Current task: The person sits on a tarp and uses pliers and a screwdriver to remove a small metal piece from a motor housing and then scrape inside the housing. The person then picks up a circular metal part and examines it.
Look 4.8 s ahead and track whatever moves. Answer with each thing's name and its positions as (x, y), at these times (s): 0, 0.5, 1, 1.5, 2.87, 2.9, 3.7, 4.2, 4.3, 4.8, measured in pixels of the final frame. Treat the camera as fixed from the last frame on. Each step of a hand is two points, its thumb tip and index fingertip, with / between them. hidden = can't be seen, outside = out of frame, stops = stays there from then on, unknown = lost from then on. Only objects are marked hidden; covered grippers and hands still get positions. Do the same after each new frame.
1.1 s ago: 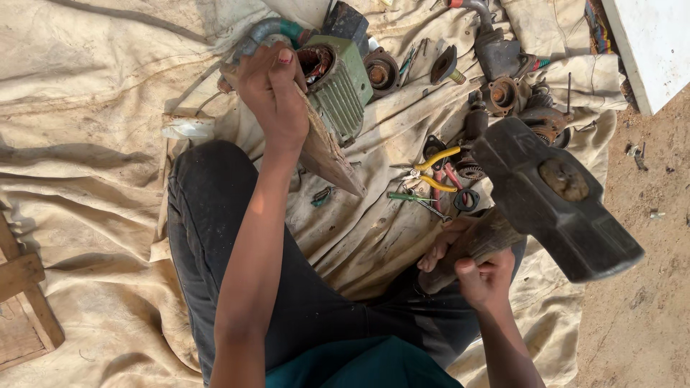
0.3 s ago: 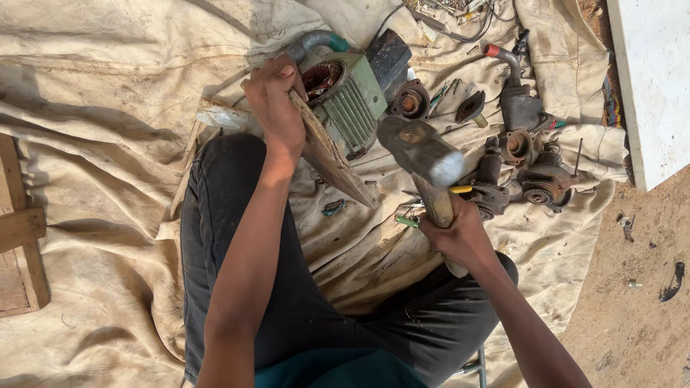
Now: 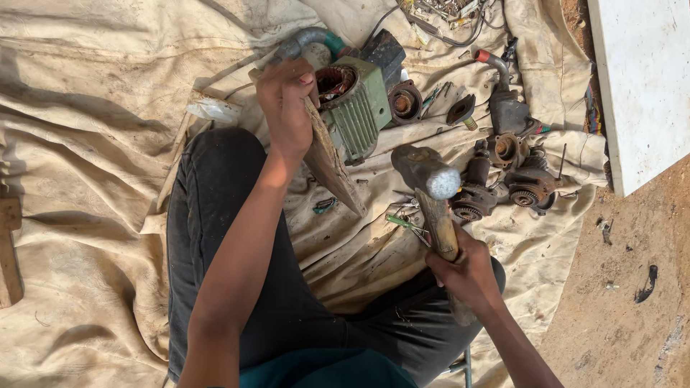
sledgehammer with wooden handle: (436, 210) (430, 238) (389, 243) (470, 187) (460, 185) stops
wooden board: (323, 153) (321, 160) (325, 158) (307, 149) (312, 136) stops
green finned motor housing: (354, 106) (354, 113) (361, 114) (340, 103) (336, 106) (336, 107) (320, 101) stops
round reddish metal end cover: hidden hidden (363, 164) (363, 164) (371, 165) (372, 165) (438, 168) (402, 179) (415, 180) (407, 176)
bunch of small metal bits: hidden hidden hidden hidden hidden hidden (432, 147) (384, 169) (374, 173) (373, 171)
left hand: (304, 76)/(304, 99) (313, 66)/(312, 91) (325, 82)/(322, 95) (278, 40)/(289, 61) (345, 70)/(326, 85) (343, 69)/(325, 85) (365, 114)/(395, 116) (365, 130)/(402, 135) (371, 131)/(408, 138) (374, 131)/(409, 135)
right hand: (430, 261)/(430, 242) (420, 267)/(424, 266) (386, 262)/(390, 257) (458, 222)/(468, 205) (338, 178)/(392, 132) (339, 178)/(391, 132) (461, 166)/(465, 157) (408, 192)/(419, 179) (420, 190)/(435, 178) (418, 183)/(431, 172)

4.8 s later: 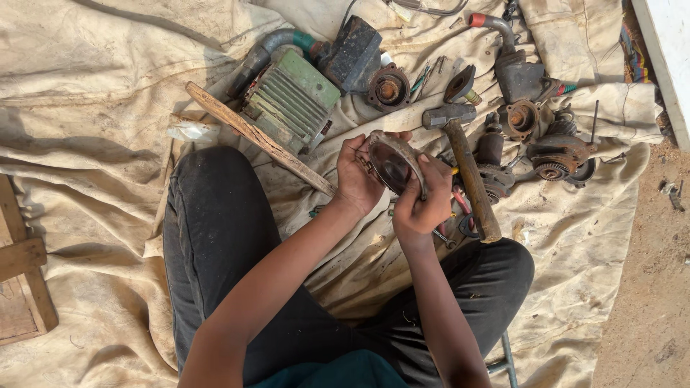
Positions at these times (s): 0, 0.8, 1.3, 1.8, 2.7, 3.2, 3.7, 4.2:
bunch of small metal bits: (367, 165) (358, 152) (369, 161) (367, 165) (359, 170) (372, 191) (382, 176) hidden
left hand: (361, 123)/(398, 121) (341, 104)/(388, 82) (362, 119)/(410, 101) (366, 123)/(411, 109) (362, 125)/(402, 107) (382, 165)/(420, 140) (371, 144)/(379, 101) (343, 97)/(345, 70)
right hand: (415, 171)/(425, 157) (382, 171)/(392, 157) (375, 172)/(381, 167) (371, 175)/(377, 165) (408, 179)/(417, 159) (394, 168)/(367, 156) (403, 145)/(378, 132) (395, 82)/(391, 80)

